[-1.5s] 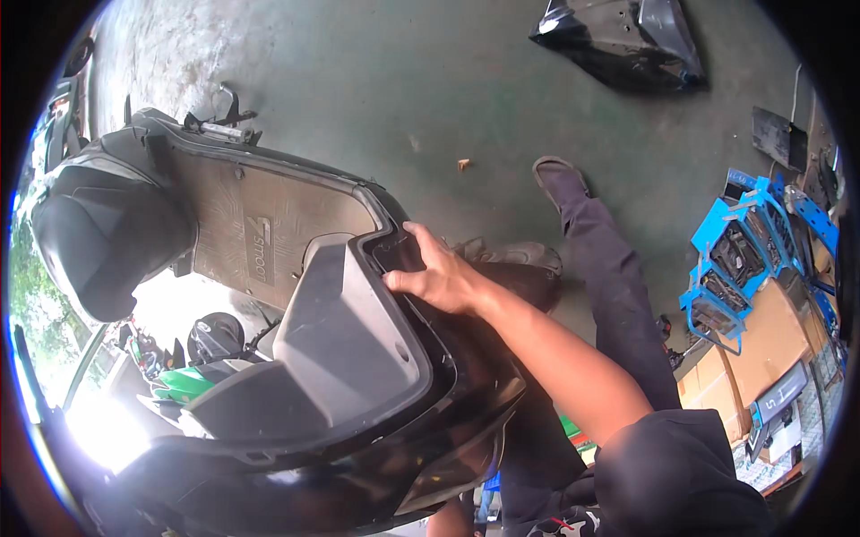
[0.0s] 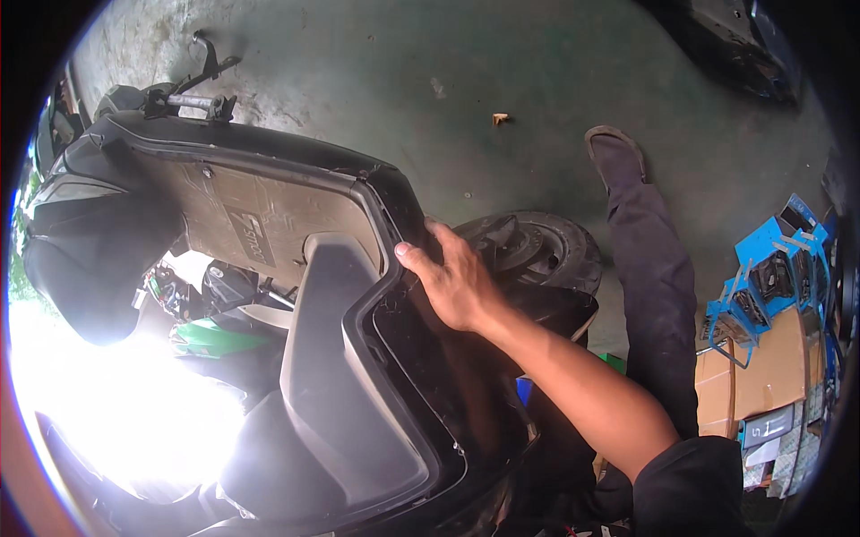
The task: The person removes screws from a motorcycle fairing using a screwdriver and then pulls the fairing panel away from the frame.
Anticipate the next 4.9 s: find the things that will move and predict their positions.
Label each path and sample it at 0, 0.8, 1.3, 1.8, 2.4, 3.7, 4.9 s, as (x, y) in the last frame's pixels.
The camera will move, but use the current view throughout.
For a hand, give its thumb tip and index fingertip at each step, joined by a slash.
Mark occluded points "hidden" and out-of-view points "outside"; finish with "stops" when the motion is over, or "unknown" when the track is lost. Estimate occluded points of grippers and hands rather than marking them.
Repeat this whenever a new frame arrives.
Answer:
long green-handled screwdriver: (484, 464) (484, 464) (484, 464) (484, 464) (526, 344) (740, 492) (447, 73)
black scooter front fairing: (464, 396) (505, 428) (387, 347) (440, 373) stops
right hand: (402, 246)/(437, 224) (498, 289)/(514, 239) (629, 351)/(658, 325) (604, 398)/(620, 371) (621, 417)/(633, 398) (737, 447)/(736, 419) outside

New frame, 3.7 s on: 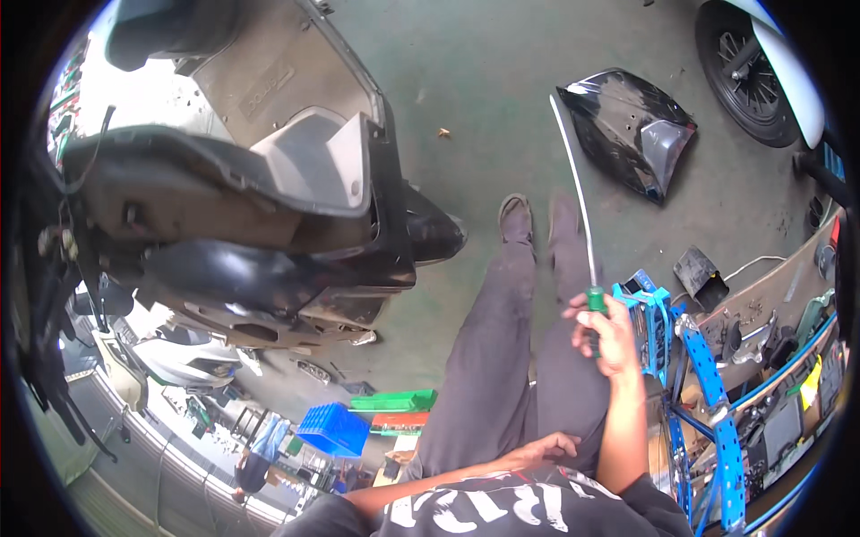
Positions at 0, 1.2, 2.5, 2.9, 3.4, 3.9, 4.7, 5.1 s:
long green-handled screwdriver: (585, 222) (435, 79) (444, 52) (446, 49) (439, 61) (445, 73) stops
black scooter front fairing: (316, 275) (316, 275) (360, 250) (360, 235) (374, 226) (374, 221) (377, 208) (378, 207)
left hand: (563, 460)/(573, 443) (393, 101)/(393, 94) (384, 145)/(363, 147) (384, 143)/(368, 144) (385, 147)/(376, 148) (384, 148)/(373, 149) stops
right hand: (583, 320)/(575, 309) (524, 59)/(506, 55) (544, 29)/(528, 2) (530, 21)/(512, 6) (518, 21)/outside (524, 36)/(515, 34) (517, 35)/(503, 27) (512, 34)/(499, 38)

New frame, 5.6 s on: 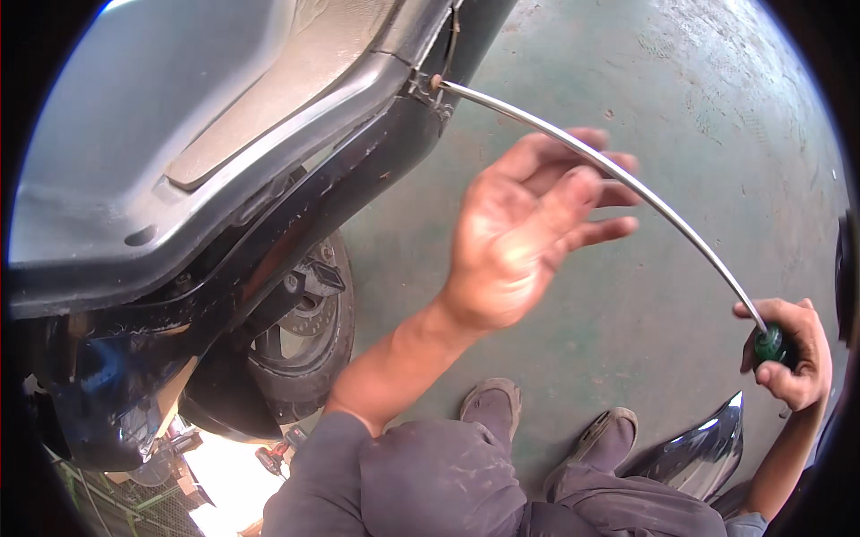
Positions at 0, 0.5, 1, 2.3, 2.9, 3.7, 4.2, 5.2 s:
long green-handled screwdriver: (658, 204) (671, 192) (715, 182) (686, 194) (660, 180) (669, 160) (664, 130) (629, 218)
small rusty screw: (435, 82) (440, 84) (448, 69) (462, 72) (462, 72) (462, 72) (453, 73) (469, 64)
left hand: (566, 174)/(591, 138) (620, 123)/(626, 139) (623, 110)/(632, 131) (634, 107)/(636, 98) (608, 126)/(611, 102) (603, 113)/(608, 94) (583, 90)/(585, 85) (451, 87)/(488, 75)
right hand: (762, 363)/(758, 299) (793, 328)/(784, 287) (809, 386)/(836, 317) (772, 344)/(777, 241) (728, 266)/(711, 246) (756, 243)/(737, 215) (759, 193)/(742, 177) (694, 303)/(695, 284)

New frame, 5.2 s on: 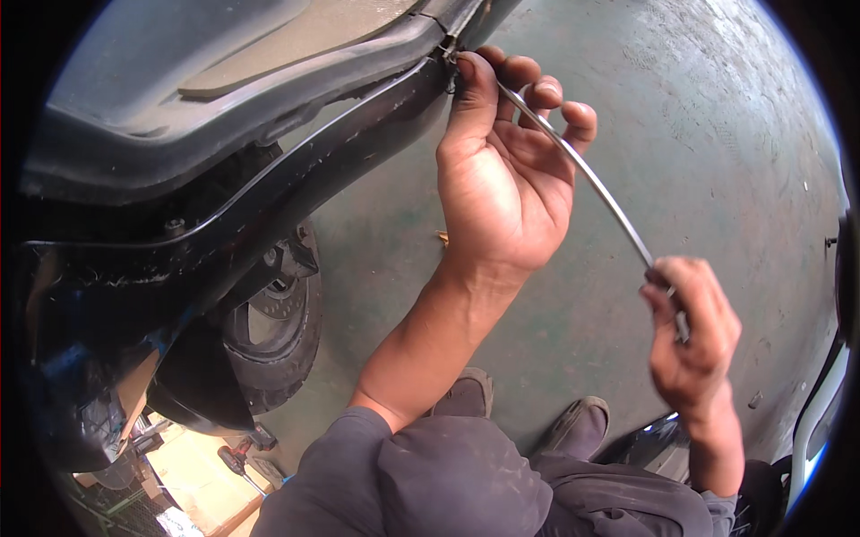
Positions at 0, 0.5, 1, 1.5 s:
long green-handled screwdriver: (605, 195) (602, 172) (590, 230) (614, 273)
small rusty screw: (454, 58) (445, 64) (491, 117) hidden
left hand: (451, 69)/(487, 60) (450, 77)/(479, 49) (492, 119)/(533, 126) (600, 271)/(614, 255)
right hand: (663, 280)/(664, 260) (657, 250)/(653, 230) (622, 318)/(616, 286) (630, 272)/(621, 266)

